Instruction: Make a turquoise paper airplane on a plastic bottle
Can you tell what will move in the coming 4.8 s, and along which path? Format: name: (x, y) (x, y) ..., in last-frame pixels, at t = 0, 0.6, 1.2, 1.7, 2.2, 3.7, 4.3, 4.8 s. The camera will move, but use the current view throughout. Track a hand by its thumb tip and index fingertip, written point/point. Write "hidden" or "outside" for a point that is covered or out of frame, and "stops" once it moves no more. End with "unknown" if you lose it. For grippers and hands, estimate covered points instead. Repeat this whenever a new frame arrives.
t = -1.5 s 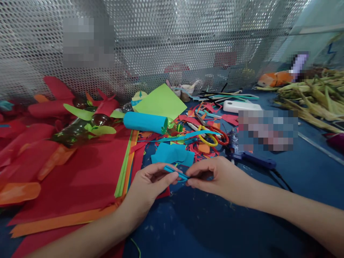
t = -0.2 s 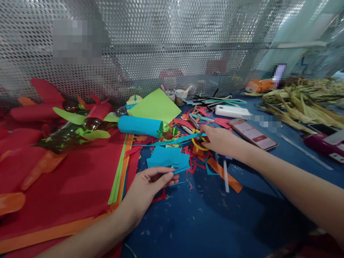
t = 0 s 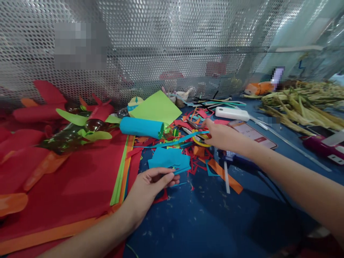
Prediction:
small turquoise paper roll: (181, 171) (180, 169) (161, 155) (160, 162) (169, 166) (181, 179) (180, 181) (181, 185)
scissors with yellow and red handles: (199, 134) (224, 94) (199, 193) (192, 190) (196, 189) (194, 137) stops
left hand: (178, 173)/(176, 172) (176, 174)/(174, 172) (158, 160)/(154, 156) (161, 167)/(157, 163) (168, 168)/(166, 166) (181, 181)/(179, 177) (182, 177)/(175, 176) (184, 182)/(180, 182)
right hand: (207, 138)/(205, 129) (220, 113)/(225, 111) outside/(186, 182) outside/(182, 189) (199, 217)/(202, 206) (184, 190)/(191, 186) (242, 160)/(237, 154) (222, 168)/(217, 174)

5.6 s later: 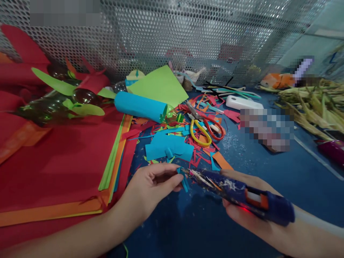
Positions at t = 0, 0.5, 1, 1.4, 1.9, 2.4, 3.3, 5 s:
dark blue glue gun: (243, 195) (241, 197) (240, 199) (239, 200) (239, 203) (236, 202) (235, 202) (278, 177)
left hand: (186, 179)/(181, 174) (187, 178)/(182, 172) (186, 179)/(183, 174) (185, 180)/(183, 172) (185, 180)/(182, 172) (186, 180)/(182, 173) (186, 179)/(183, 173) (184, 172)/(179, 166)
right hand: (229, 211)/(220, 176) (224, 208)/(218, 204) (224, 202)/(231, 215) (224, 206)/(225, 211) (225, 214)/(219, 206) (224, 212)/(213, 189) (225, 210)/(225, 210) (263, 186)/(254, 166)

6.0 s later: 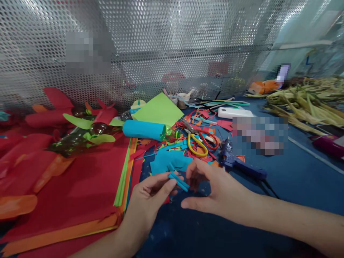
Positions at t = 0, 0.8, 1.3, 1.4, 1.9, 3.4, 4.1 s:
small turquoise paper roll: (179, 182) (184, 184) (186, 189) (186, 191) (187, 186) (183, 173) hidden
left hand: (178, 181)/(175, 177) (183, 190)/(180, 182) (182, 195)/(182, 190) (181, 197)/(182, 192) (176, 195)/(180, 196) (173, 180)/(173, 182) (167, 172)/(166, 157)
right hand: (180, 208)/(189, 187) (197, 187)/(196, 186) (190, 194)/(192, 190) (191, 194)/(193, 193) (192, 190)/(193, 190) (198, 169)/(195, 172) (200, 158)/(190, 153)

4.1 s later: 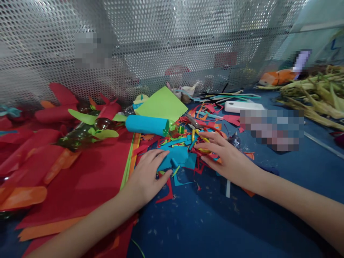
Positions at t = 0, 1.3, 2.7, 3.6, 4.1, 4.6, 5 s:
turquoise paper rectangle: (180, 158) (174, 160) (189, 173) (186, 172) (188, 192) (179, 165) (174, 160)
left hand: (170, 168)/(169, 152) (170, 168)/(167, 159) (172, 180)/(178, 170) (171, 177)/(179, 175) (181, 186)/(181, 167) (173, 166)/(171, 166) (160, 149)/(160, 149)
right hand: (204, 154)/(194, 148) (187, 181)/(178, 171) (202, 185)/(197, 186) (206, 183)/(203, 184) (204, 178)/(200, 184) (207, 139)/(212, 137) (205, 129)/(209, 126)

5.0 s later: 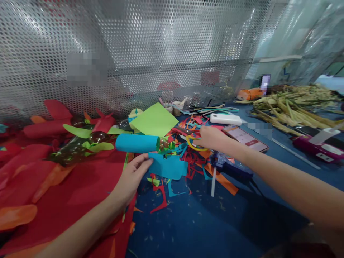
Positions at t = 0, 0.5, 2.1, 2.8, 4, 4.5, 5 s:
scissors with yellow and red handles: (193, 138) hidden (198, 200) (199, 202) (196, 138) stops
turquoise paper rectangle: (167, 166) (160, 174) (158, 188) (162, 193) (180, 202) (182, 196) (182, 193)
left hand: (155, 158)/(154, 158) (161, 166)/(156, 167) (165, 178)/(162, 174) (169, 183)/(164, 180) (178, 193)/(181, 192) (180, 208)/(181, 216) (177, 207)/(185, 210)

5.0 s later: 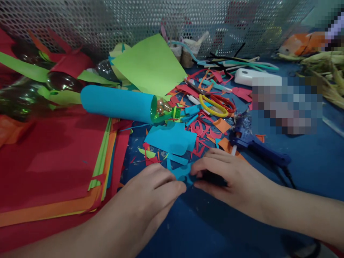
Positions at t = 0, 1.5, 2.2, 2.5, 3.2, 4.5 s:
left hand: (175, 194)/(187, 195) (179, 188)/(180, 199) (180, 189)/(186, 197) (175, 193)/(182, 198) (173, 189)/(182, 200) (175, 190)/(180, 199)
right hand: (198, 181)/(194, 181) (193, 187)/(194, 187) (197, 181)/(195, 186) stops

